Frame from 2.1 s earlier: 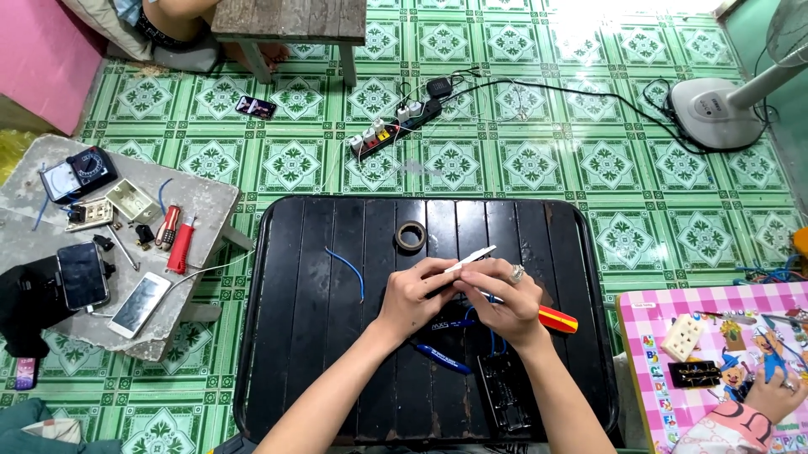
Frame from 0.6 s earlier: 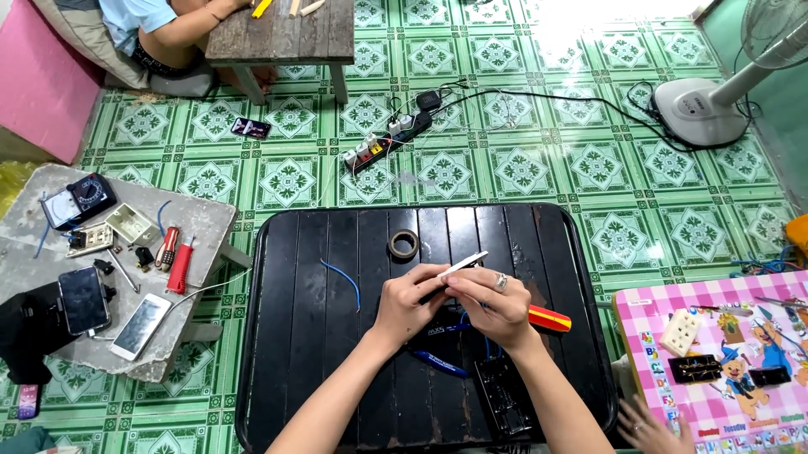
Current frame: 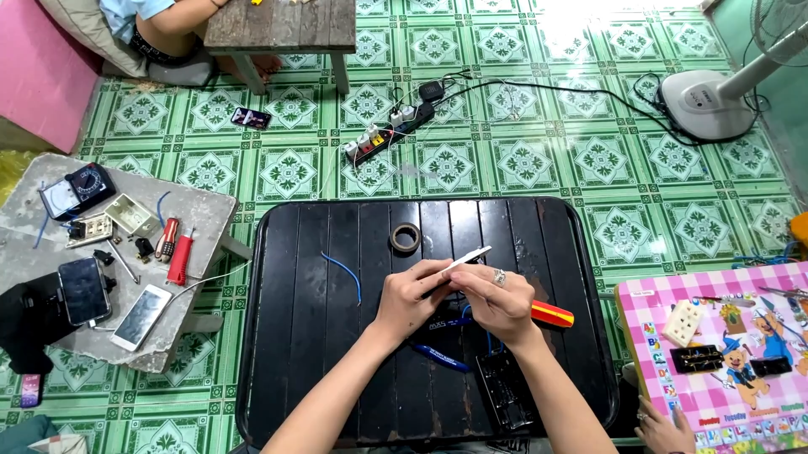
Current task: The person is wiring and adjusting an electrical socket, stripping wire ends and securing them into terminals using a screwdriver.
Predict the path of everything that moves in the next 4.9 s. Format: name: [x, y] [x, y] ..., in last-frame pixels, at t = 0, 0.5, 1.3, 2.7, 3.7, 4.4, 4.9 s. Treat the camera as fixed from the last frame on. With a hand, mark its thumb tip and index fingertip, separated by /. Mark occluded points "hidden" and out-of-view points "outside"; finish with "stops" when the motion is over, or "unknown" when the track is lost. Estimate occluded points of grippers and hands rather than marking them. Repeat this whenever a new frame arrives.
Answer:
green-handled screwdriver: hidden hidden [434, 318] [460, 323] [506, 251] stops
long blue wire piece: [348, 271] [348, 271] [348, 271] [348, 271] [356, 257] [399, 260] [408, 275]
left hand: [455, 276]/[456, 277] [455, 278]/[457, 276] [433, 267]/[444, 262] [416, 275]/[444, 266] [349, 270]/[332, 224] [393, 276]/[391, 233] [464, 312]/[454, 310]
right hand: [457, 273]/[449, 276] [456, 272]/[451, 275] [447, 320]/[441, 318] [450, 314]/[457, 321] [499, 252]/[499, 238] stops

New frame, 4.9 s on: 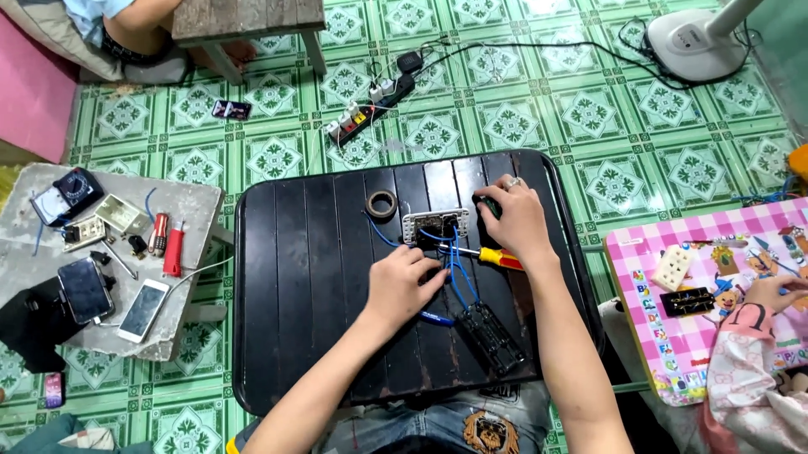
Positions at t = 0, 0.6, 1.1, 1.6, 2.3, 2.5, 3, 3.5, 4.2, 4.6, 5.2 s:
white electrical socket plate: [436, 227] [436, 227] [436, 227] [436, 227] [441, 231] [441, 235] [441, 243] [436, 243] [434, 245] [434, 245] [433, 238]
short blue wire piece: hidden hidden hidden [432, 239] [457, 193] [452, 199] [439, 222] stops
left hand: [446, 271]/[437, 270] [451, 280]/[444, 278] [451, 281]/[446, 277] [421, 241]/[427, 240] [406, 253]/[430, 216] [407, 257]/[429, 217] [417, 263]/[427, 225] [429, 243]/[428, 215] [426, 230]/[432, 229] [425, 229]/[432, 229] [436, 230]/[443, 213]
right hand: [480, 207]/[478, 199] [479, 207]/[475, 199] [479, 208]/[476, 199] [440, 235]/[440, 224] [462, 208]/[465, 202] [463, 211]/[461, 196] [454, 215]/[447, 209] [448, 221]/[444, 220] stops

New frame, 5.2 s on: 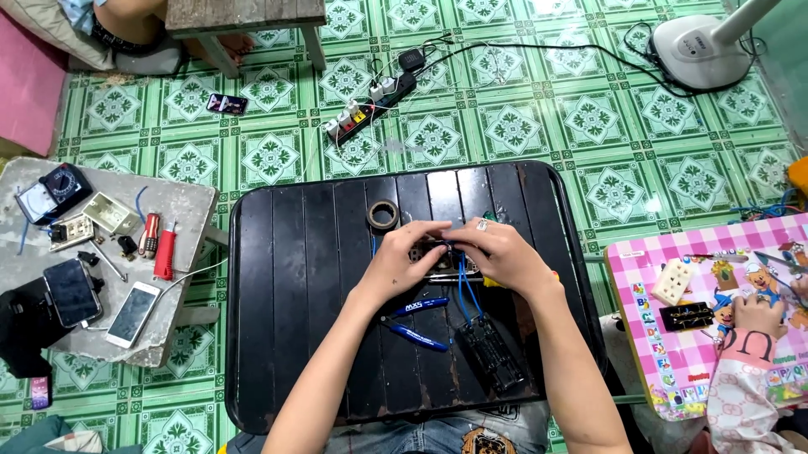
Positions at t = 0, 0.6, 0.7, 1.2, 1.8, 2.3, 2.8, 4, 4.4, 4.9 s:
white electrical socket plate: [439, 256] [444, 256] [443, 258] [446, 256] [447, 256] [451, 257] [452, 257] [452, 257] [458, 254] [457, 246]
short blue wire piece: [444, 241] [442, 218] [443, 220] [452, 223] [456, 239] [459, 244] [459, 244] [457, 237] [450, 235] [443, 231]
black socket base: [490, 354] [490, 354] [490, 354] [490, 354] [490, 354] [490, 354] [490, 354] [490, 354] [490, 354] [479, 341]
left hand: [442, 247]/[450, 230] [431, 224]/[431, 212] [432, 225]/[431, 213] [441, 232]/[446, 216] [430, 233]/[448, 228] [437, 237]/[453, 241] [437, 238]/[452, 243] [456, 280]/[459, 242] [453, 267]/[462, 234] [451, 260]/[445, 210]
right hand: [459, 241]/[448, 239] [457, 236]/[459, 225] [454, 231]/[457, 224] [467, 220]/[468, 226] [479, 220]/[498, 184] [496, 214]/[526, 171] [494, 213]/[520, 172] [468, 274]/[469, 244] [465, 264]/[468, 243] [456, 258]/[461, 230]

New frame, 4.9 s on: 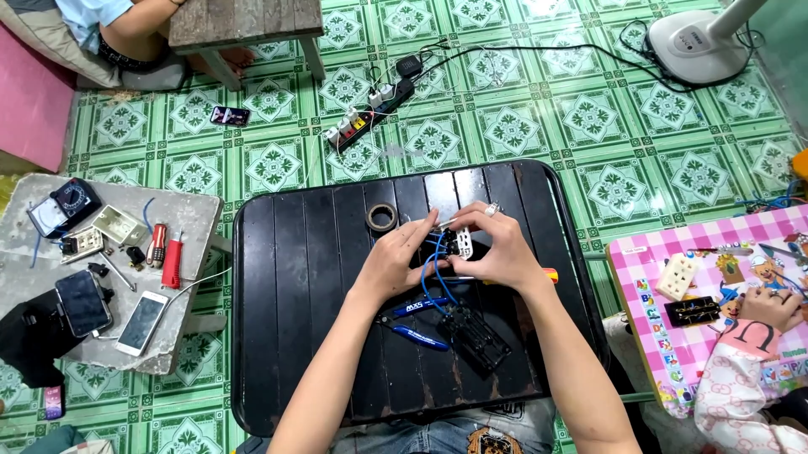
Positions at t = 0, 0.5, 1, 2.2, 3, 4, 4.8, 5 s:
white electrical socket plate: [449, 246] [443, 250] [435, 247] [427, 247] stops
red and yellow screwdriver: [549, 275] [549, 275] [549, 275] [549, 275] [528, 286] stops
black socket base: [475, 339] [470, 340] [455, 342] stops
left hand: [444, 260]/[436, 211] [449, 266]/[439, 207] [449, 264]/[436, 214] [418, 250]/[425, 202] [439, 256]/[425, 208] [428, 256]/[422, 206] stops
right hand: [449, 258]/[453, 231] [439, 258]/[443, 236] [444, 258]/[451, 212] [454, 299]/[446, 295] [445, 303]/[436, 292] [438, 297]/[441, 293] [443, 246]/[441, 246] [440, 237]/[433, 237]

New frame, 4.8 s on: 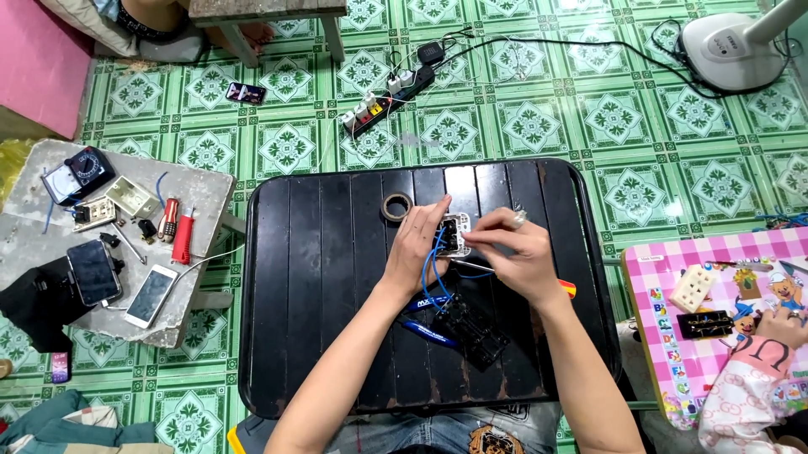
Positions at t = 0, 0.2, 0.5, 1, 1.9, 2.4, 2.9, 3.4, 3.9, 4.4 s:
right hand: [466, 240]/[465, 239] [465, 230]/[458, 230] [465, 228]/[457, 230] [469, 230]/[457, 212] [466, 234]/[458, 209] [465, 234]/[457, 229] [466, 233]/[460, 222] [466, 232]/[457, 217] [468, 235]/[458, 214] [466, 234]/[457, 210]

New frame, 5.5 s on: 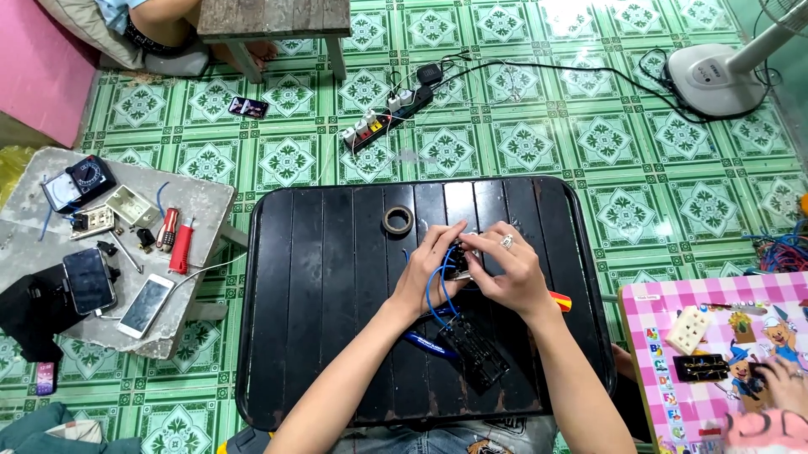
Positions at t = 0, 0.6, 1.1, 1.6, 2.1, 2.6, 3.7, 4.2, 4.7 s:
green-handled screwdriver: hidden [510, 238] [567, 223] [504, 237] [499, 239] [495, 240] [490, 240] [487, 243] [487, 246]
left hand: [474, 267]/[468, 222] [467, 275]/[465, 217] [467, 274]/[467, 219] [471, 274]/[468, 220] [472, 273]/[468, 221] [474, 275]/[471, 223] [459, 255]/[469, 230] stops
right hand: [468, 248]/[461, 239] [511, 249]/[519, 228] [566, 223]/[569, 207] [498, 244]/[524, 212] [494, 244]/[517, 222] [486, 245]/[511, 222] [477, 245]/[506, 215] [475, 250]/[502, 222] [482, 248]/[499, 222]

